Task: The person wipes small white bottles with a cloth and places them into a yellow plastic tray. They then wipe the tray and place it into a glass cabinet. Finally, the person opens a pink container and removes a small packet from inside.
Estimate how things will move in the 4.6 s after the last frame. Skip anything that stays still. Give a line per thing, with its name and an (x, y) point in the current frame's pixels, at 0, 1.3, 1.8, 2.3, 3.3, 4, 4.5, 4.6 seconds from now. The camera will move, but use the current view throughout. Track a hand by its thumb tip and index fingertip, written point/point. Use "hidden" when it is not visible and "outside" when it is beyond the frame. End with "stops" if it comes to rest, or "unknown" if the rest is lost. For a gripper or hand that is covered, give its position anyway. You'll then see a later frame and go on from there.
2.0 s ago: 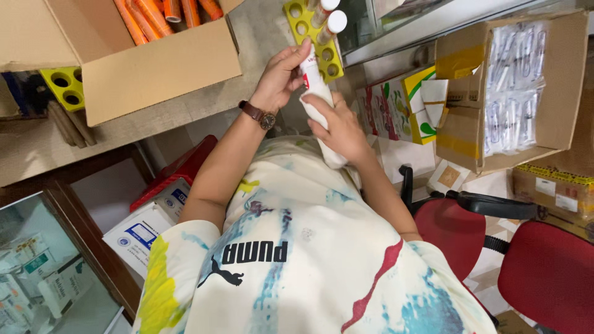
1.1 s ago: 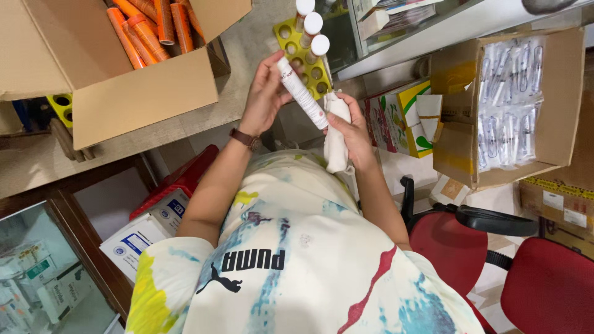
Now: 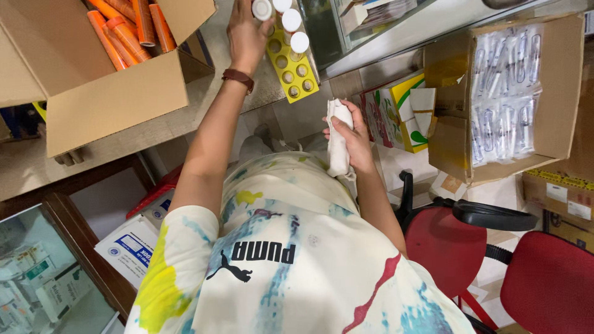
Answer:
white tube bottle with red label: hidden outside outside outside (316, 94) (264, 115) (272, 111) (270, 106)
white cloth: (340, 137) (252, 117) (262, 111) (269, 100) (302, 144) (308, 180) (300, 148) (305, 139)
right hand: (334, 120)/(339, 102) (240, 96)/(243, 71) (254, 91)/(259, 68) (282, 60)/(264, 49) (308, 113)/(310, 94) (292, 156)/(283, 145) (288, 141)/(291, 112) (280, 141)/(275, 114)

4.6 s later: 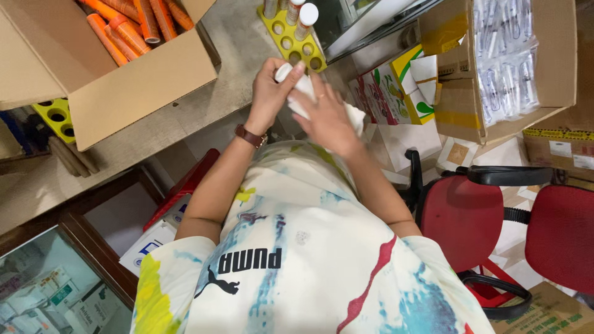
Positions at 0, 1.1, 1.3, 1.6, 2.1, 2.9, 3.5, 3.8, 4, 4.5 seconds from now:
white tube bottle with red label: (270, 7) (270, 7) (270, 7) (270, 7) (270, 7) (270, 7) (270, 7) (270, 7) (270, 7) (283, 18)
white tube bottle with red label: (291, 78) (265, 29) (271, 19) (274, 6) (279, 5) (280, 11) (281, 15) (281, 15) (281, 15) (293, 37)
white cloth: (327, 109) (347, 120) (349, 121) (349, 124) (348, 126) (337, 125) (323, 109) (298, 102) (269, 104) (282, 125)
yellow plastic tray with holes: (291, 37) (291, 37) (291, 37) (291, 37) (291, 37) (291, 37) (291, 37) (291, 37) (294, 52) (302, 62)
left hand: (298, 66)/(289, 69) (273, 28)/(255, 14) (281, 12)/(260, 5) (291, 5)/(267, 6) (301, 9)/(270, 4) (282, 1)/outside (308, 86)/(295, 67) (299, 113)/(300, 97) (273, 113)/(271, 101) (288, 132)/(283, 124)
right hand: (302, 117)/(295, 88) (340, 101)/(344, 82) (342, 102)/(346, 84) (343, 105)/(347, 87) (341, 107)/(344, 90) (328, 107)/(330, 91) (330, 83)/(334, 72) (319, 82)/(327, 78) (316, 74)/(311, 76) (322, 88)/(316, 84)

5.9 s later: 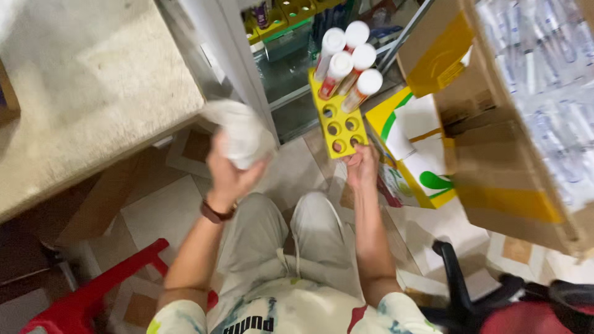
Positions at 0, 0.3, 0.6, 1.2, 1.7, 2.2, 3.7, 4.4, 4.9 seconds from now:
white tube bottle with red label: (335, 74) (323, 60) (313, 36) hidden hidden hidden hidden hidden hidden
white cloth: (241, 135) (208, 109) (212, 98) (212, 92) (215, 88) (211, 87) (242, 108) (227, 96) (39, 156)
yellow plastic tray with holes: (338, 111) (330, 87) (324, 60) outside outside outside hidden hidden hidden
left hand: (264, 155)/(247, 125) (216, 103)/(189, 78) (207, 86)/(199, 71) (214, 93)/(199, 67) (225, 99)/(208, 69) (224, 104)/(208, 72) (234, 91)/(238, 88) (226, 90)/(208, 61) (55, 182)/(28, 147)
right hand: (358, 145)/(357, 132) (352, 116)/(347, 104) (348, 86)/(340, 75) (280, 4)/outside outside outside (237, 222)/(228, 221) (183, 226)/(178, 226) unknown

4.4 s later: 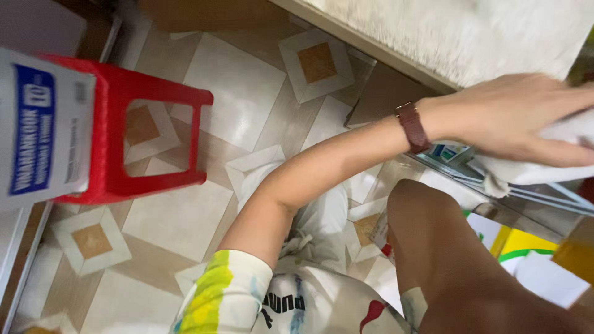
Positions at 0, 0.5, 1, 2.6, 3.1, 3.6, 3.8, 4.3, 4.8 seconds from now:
white cloth: (548, 153) (498, 68) (316, 300) (249, 118) outside hidden hidden hidden hidden
yellow plastic tray with holes: hidden hidden hidden outside outside outside (480, 45) hidden hidden
left hand: (576, 160)/(583, 107) (496, 130)/(467, 23) outside/(312, 246) unknown

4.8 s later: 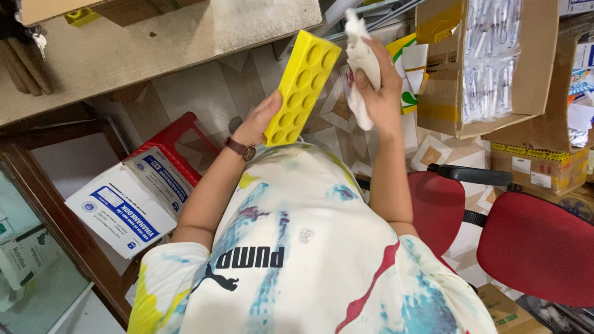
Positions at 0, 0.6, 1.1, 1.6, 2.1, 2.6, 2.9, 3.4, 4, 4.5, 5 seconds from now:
white cloth: (362, 67) (299, 110) (313, 98) (284, 89) (309, 97) (306, 104) (312, 104) (307, 105) (258, 69) (264, 77) (233, 9)
yellow plastic tray with holes: (302, 89) (298, 74) (281, 79) (293, 81) (293, 86) (269, 13) outside outside stops
left hand: (280, 98)/(301, 90) (270, 85)/(303, 82) (274, 78)/(280, 67) (268, 94)/(292, 88) (289, 92)/(294, 72) (288, 29)/(255, 0) (290, 7)/outside (272, 18)/outside (266, 104)/(254, 59) (250, 105)/(250, 63) (242, 42)/(215, 1)
right hand: (349, 75)/(361, 41) (307, 131)/(297, 105) (306, 96)/(307, 76) (286, 113)/(285, 80) (302, 93)/(308, 75) (302, 94)/(300, 88) (309, 94)/(310, 87) (304, 96)/(306, 90) (264, 65)/(261, 55) (273, 84)/(268, 76) (269, 106)/(263, 101)

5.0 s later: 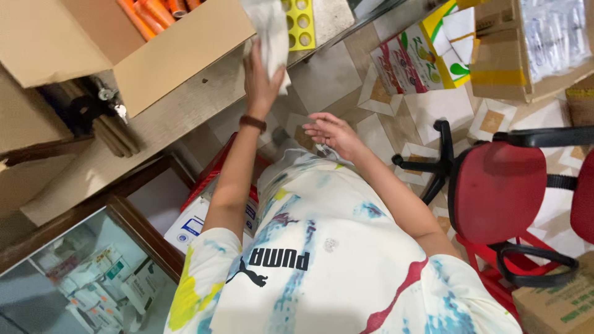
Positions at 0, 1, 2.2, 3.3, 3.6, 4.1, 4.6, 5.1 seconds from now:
white cloth: (270, 39) (284, 44) (284, 44) (284, 44) (284, 44) hidden hidden hidden
cardboard box of packaged syringes: (538, 45) (538, 45) (565, 4) outside outside outside outside outside
left hand: (283, 66)/(254, 38) (376, 121)/(376, 106) (531, 87)/(521, 75) (490, 53)/(470, 28) (472, 85)/(471, 52) (480, 76)/(472, 59) outside outside
right hand: (320, 121)/(313, 117) (420, 116)/(409, 111) outside (493, 75)/(482, 78) (512, 73)/(496, 80) outside/(573, 51) outside outside

